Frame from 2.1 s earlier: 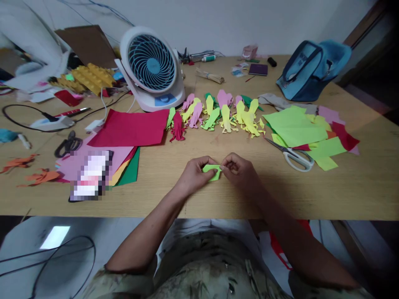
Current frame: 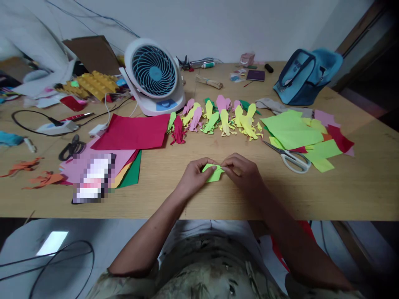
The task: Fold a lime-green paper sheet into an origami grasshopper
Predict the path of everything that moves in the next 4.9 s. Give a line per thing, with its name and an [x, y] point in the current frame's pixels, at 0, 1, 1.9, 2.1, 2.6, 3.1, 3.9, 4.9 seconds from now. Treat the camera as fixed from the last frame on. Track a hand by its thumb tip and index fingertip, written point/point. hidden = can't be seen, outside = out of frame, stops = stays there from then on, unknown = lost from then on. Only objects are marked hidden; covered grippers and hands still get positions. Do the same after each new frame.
lime-green folded origami paper: [214, 173] [215, 169] [219, 168] [221, 168] [225, 170] [226, 172] [230, 172] [230, 172]
left hand: [218, 168]/[219, 169] [219, 164]/[212, 164] [217, 160]/[211, 166] [217, 164]/[215, 158] [213, 168]/[218, 167] [219, 174]/[221, 174] [220, 174]/[221, 171] [219, 172]/[218, 174]
right hand: [224, 167]/[222, 170] [214, 171]/[218, 168] [217, 168]/[222, 168] [219, 167]/[222, 168] [222, 171]/[223, 168] [223, 173]/[225, 171] [224, 172]/[228, 175] [224, 172]/[230, 176]

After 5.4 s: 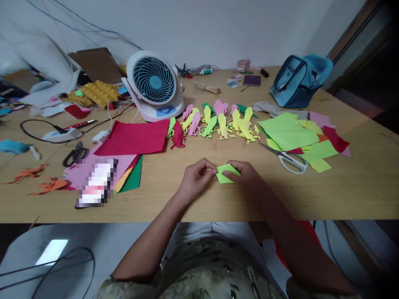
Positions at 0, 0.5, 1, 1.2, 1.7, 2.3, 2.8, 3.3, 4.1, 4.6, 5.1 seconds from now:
left hand: [217, 171]/[215, 173] [218, 172]/[215, 170] [215, 170]/[213, 170] [215, 170]/[212, 170] [215, 169]/[212, 169] [219, 170]/[214, 163] [218, 170]/[215, 163] [217, 170]/[217, 162] [212, 164]/[215, 159] [212, 168]/[216, 166] [213, 167]/[214, 167]
right hand: [222, 173]/[228, 177] [222, 173]/[229, 176] [221, 173]/[227, 176] [219, 176]/[224, 175] [221, 172]/[227, 175] [221, 172]/[226, 175] [220, 172]/[223, 175] [220, 172]/[221, 173] [222, 172]/[226, 175] [224, 172]/[223, 172] [222, 174]/[220, 173]

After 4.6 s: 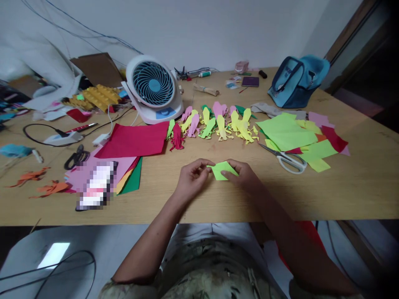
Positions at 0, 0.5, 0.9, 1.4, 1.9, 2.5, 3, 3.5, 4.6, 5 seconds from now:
lime-green folded origami paper: [223, 170] [222, 172] [222, 172] [221, 174] [219, 175] [216, 168] [209, 169] [212, 168] [208, 161] [205, 157]
left hand: [210, 169]/[214, 167] [211, 169]/[212, 168] [211, 169]/[210, 171] [215, 168]/[210, 159] [218, 167]/[213, 165] [224, 155]/[214, 160] [214, 150]/[207, 159] [215, 152]/[209, 161] [209, 147]/[204, 155] [204, 144]/[198, 153]
right hand: [222, 173]/[222, 173] [221, 175]/[219, 174] [219, 174]/[218, 172] [218, 172]/[219, 176] [214, 175]/[221, 179] [213, 166]/[214, 168] [208, 166]/[212, 172] [209, 166]/[214, 171] [207, 167]/[211, 173] [204, 172]/[205, 178]

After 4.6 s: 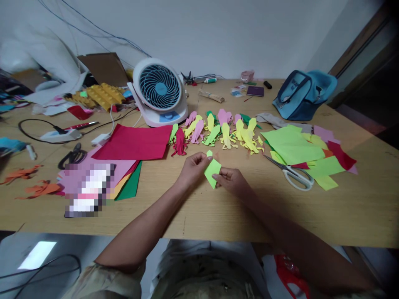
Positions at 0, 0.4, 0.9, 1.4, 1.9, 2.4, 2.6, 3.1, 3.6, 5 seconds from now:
lime-green folded origami paper: [213, 171] [209, 167] [207, 166] [214, 173] [222, 180] [219, 186] [215, 176] [217, 181] [217, 184] [215, 187]
left hand: [215, 157]/[208, 165] [209, 153]/[203, 162] [208, 151]/[201, 161] [219, 162]/[210, 167] [226, 173]/[220, 174] [225, 173]/[220, 173] [217, 159]/[221, 172] [227, 175]/[220, 173] [227, 174]/[220, 172] [224, 173]/[223, 178]
right hand: [211, 178]/[214, 184] [207, 183]/[208, 188] [206, 184]/[206, 190] [223, 169]/[222, 171] [222, 168]/[223, 168] [223, 173]/[222, 171] [223, 171]/[227, 170] [220, 173]/[223, 169] [220, 173]/[222, 168] [222, 166]/[224, 171]

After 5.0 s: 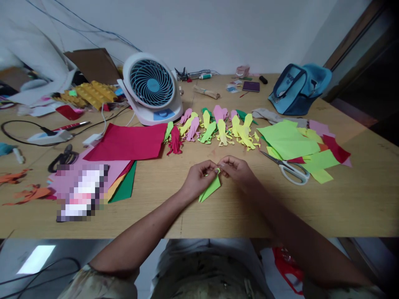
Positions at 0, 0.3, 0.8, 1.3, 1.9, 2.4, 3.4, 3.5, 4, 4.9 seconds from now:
lime-green folded origami paper: [211, 184] [211, 185] [212, 181] [211, 183] [214, 182] [219, 177] [219, 177] [219, 176] [218, 179] [222, 172]
left hand: [220, 171]/[219, 175] [219, 172]/[221, 175] [219, 172]/[220, 176] [219, 171]/[220, 174] [217, 165]/[214, 165] [215, 161]/[214, 165] [209, 160]/[211, 166] [207, 158]/[210, 167] [214, 163]/[210, 168] [224, 171]/[218, 175]
right hand: [218, 164]/[220, 168] [218, 167]/[220, 170] [217, 169]/[219, 168] [217, 169]/[220, 165] [210, 172]/[216, 170] [216, 170]/[218, 169] [216, 169]/[217, 169] [216, 169]/[217, 169] [215, 171]/[216, 170] [219, 163]/[222, 165]

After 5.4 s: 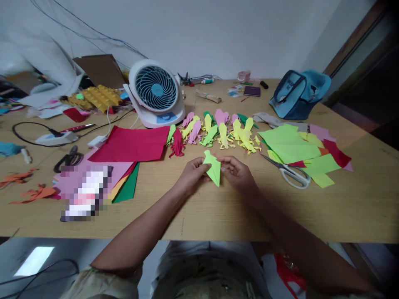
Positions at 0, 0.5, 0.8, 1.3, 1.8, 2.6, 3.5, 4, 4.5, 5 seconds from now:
lime-green folded origami paper: [213, 168] [215, 166] [219, 166] [220, 167] [217, 169] [217, 170] [223, 199] [222, 196] [222, 194] [223, 192]
left hand: [214, 165]/[209, 168] [211, 167]/[218, 165] [213, 172]/[220, 159] [216, 169]/[218, 157] [217, 163]/[210, 165] [218, 165]/[213, 159] [216, 195]/[221, 196] [217, 193]/[216, 186] [217, 190]/[219, 188] [220, 201]/[222, 196]
right hand: [220, 169]/[218, 161] [221, 169]/[219, 162] [224, 167]/[223, 161] [226, 164]/[224, 161] [223, 165]/[224, 163] [222, 164]/[225, 166] [231, 197]/[225, 198] [230, 190]/[228, 178] [229, 189]/[230, 186] [230, 192]/[228, 195]

